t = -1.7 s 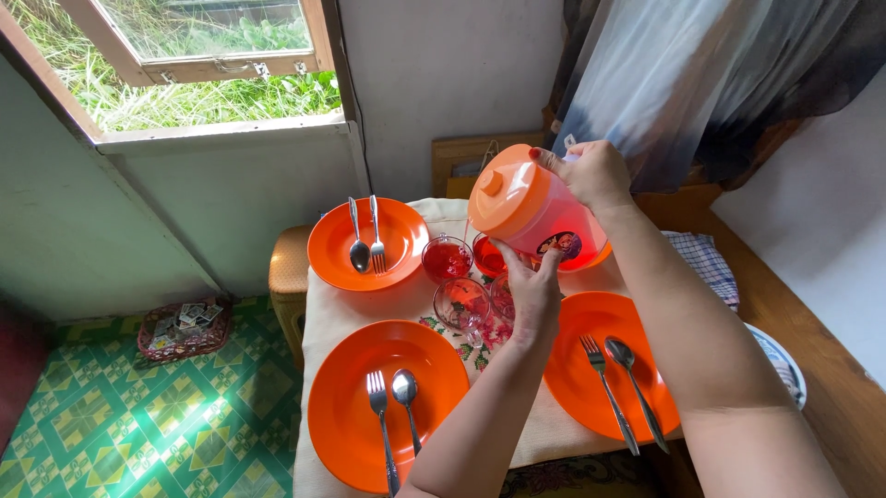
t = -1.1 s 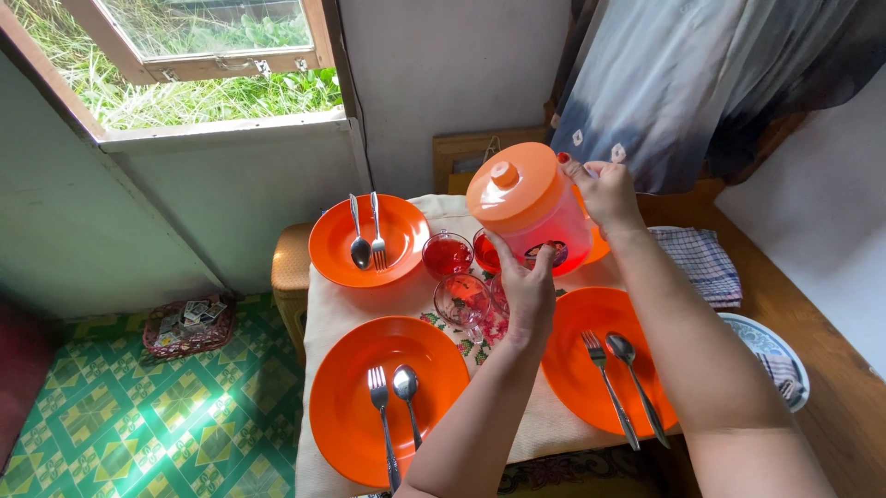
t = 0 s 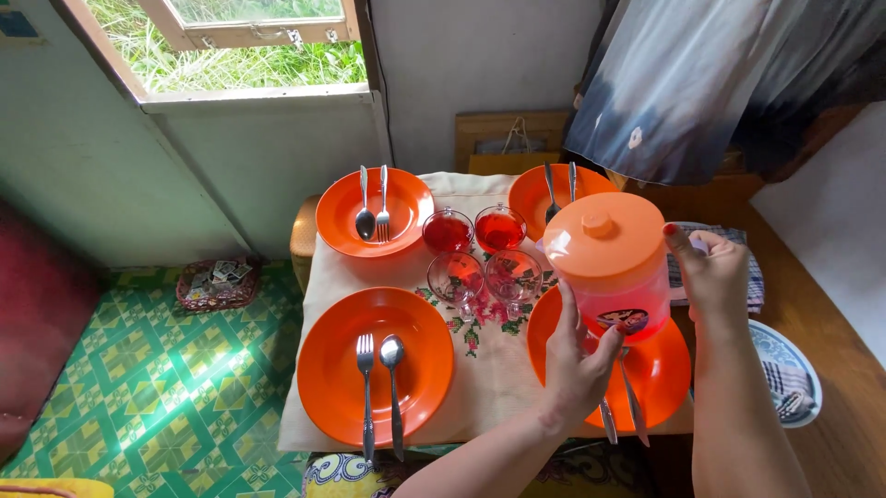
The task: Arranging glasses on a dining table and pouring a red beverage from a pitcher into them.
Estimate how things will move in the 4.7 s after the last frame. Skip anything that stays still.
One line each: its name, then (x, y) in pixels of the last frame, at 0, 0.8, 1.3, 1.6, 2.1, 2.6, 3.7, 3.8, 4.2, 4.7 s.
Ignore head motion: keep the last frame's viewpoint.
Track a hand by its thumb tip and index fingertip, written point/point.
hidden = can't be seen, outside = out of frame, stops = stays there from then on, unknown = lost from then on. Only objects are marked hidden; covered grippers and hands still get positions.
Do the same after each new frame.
right hand: (666, 225)/(705, 272) (620, 244)/(670, 274) (609, 239)/(659, 267) (608, 237)/(656, 266) (610, 238)/(655, 266) (609, 236)/(664, 264) (612, 237)/(670, 266) stops

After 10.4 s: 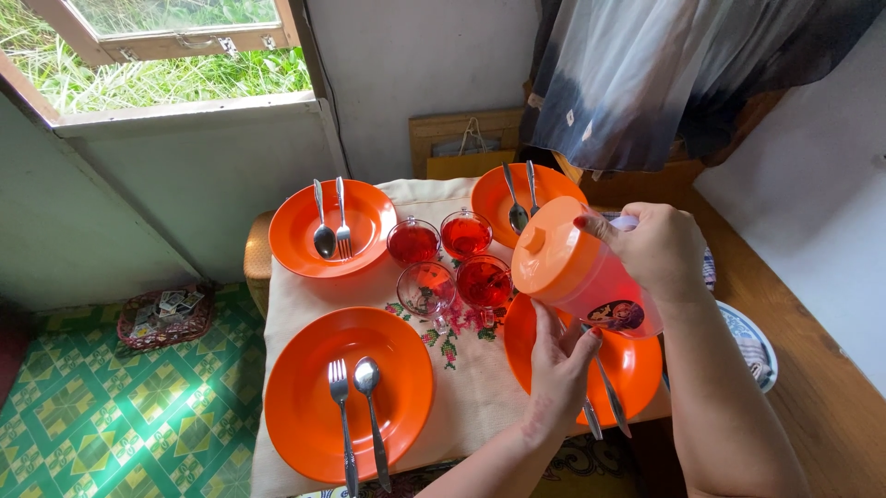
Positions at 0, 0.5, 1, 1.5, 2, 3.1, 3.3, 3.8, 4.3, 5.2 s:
plastic pitcher with orange lid: (584, 267) (581, 266) (565, 262) (537, 257) (520, 257) stops
left hand: (594, 326)/(538, 275) (592, 328)/(536, 273) (579, 323)/(510, 280) (563, 327)/(491, 280) (548, 323)/(480, 277) (546, 320)/(482, 273) stops
right hand: (575, 224)/(629, 246) (579, 224)/(633, 248) (581, 227)/(621, 251) (545, 211)/(602, 232) (511, 208)/(574, 220) (502, 204)/(569, 216) stops

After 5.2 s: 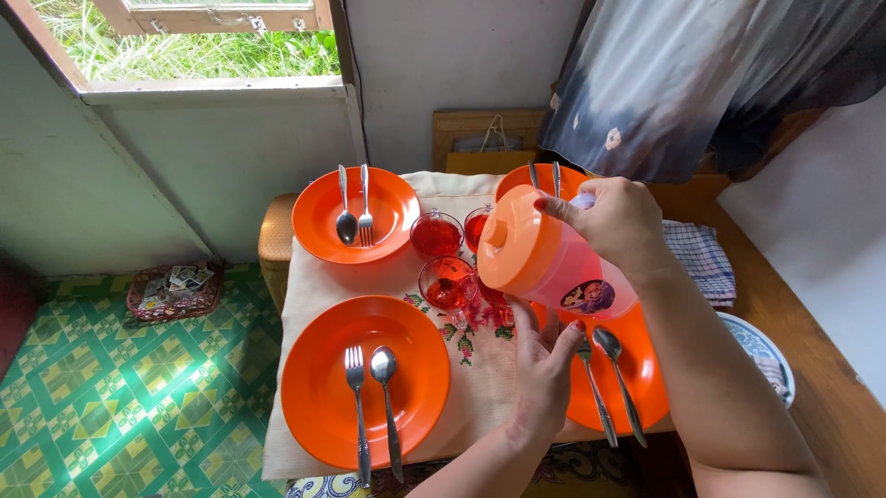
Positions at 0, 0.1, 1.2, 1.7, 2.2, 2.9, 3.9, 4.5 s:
right hand: (537, 202)/(601, 219) (537, 202)/(599, 220) (534, 203)/(599, 221) (532, 202)/(600, 220) (530, 205)/(593, 222) (524, 206)/(592, 222) (523, 206)/(585, 224) (521, 206)/(581, 225)

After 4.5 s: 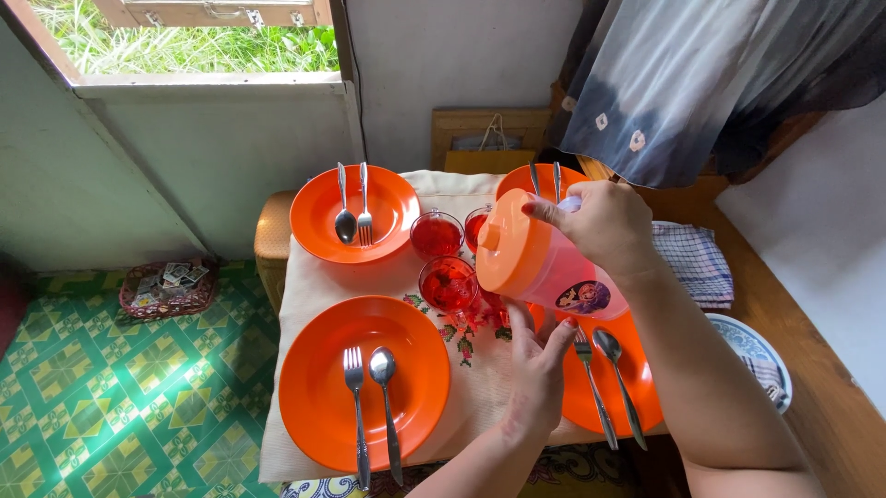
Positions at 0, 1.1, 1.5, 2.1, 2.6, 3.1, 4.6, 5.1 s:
plastic pitcher with orange lid: (550, 256) (547, 255) (546, 255) (543, 254) (541, 254) (542, 252) (654, 219) (847, 276)
left hand: (572, 318)/(515, 267) (568, 316)/(515, 264) (566, 313)/(514, 262) (562, 312)/(514, 262) (559, 312)/(512, 262) (559, 310)/(510, 261) (687, 303)/(618, 234) (856, 319)/(818, 263)
right hand: (524, 206)/(585, 226) (522, 204)/(581, 224) (519, 204)/(583, 224) (515, 206)/(571, 223) (512, 206)/(573, 223) (512, 204)/(576, 220) (765, 204)/(753, 263) outside

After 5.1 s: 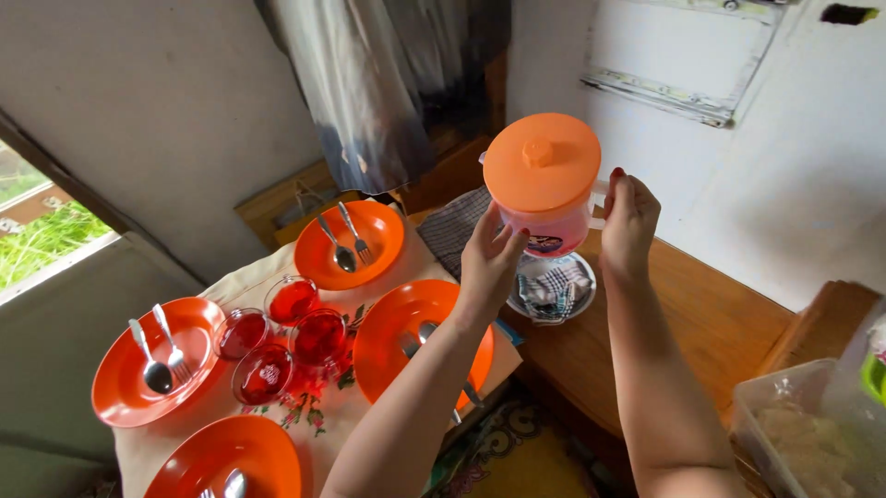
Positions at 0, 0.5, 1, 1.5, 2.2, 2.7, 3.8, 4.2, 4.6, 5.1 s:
plastic pitcher with orange lid: (544, 183) (593, 188) (585, 197) (579, 210) (578, 219) stops
left hand: (529, 225)/(499, 194) (577, 177)/(553, 190) (578, 184)/(553, 195) (568, 194)/(546, 205) (545, 199)/(518, 199) (417, 300)/(377, 265) (315, 467)/(258, 449) (317, 495)/(281, 476) (323, 496)/(297, 478) (318, 493)/(298, 470)
right hand: (616, 173)/(610, 213) (659, 199)/(639, 222) (632, 205)/(618, 226) (624, 215)/(608, 231) (602, 220)/(624, 211) (476, 268)/(493, 240) (386, 414)/(382, 355) (397, 424)/(390, 369) (396, 428)/(396, 384) (395, 424)/(393, 382)

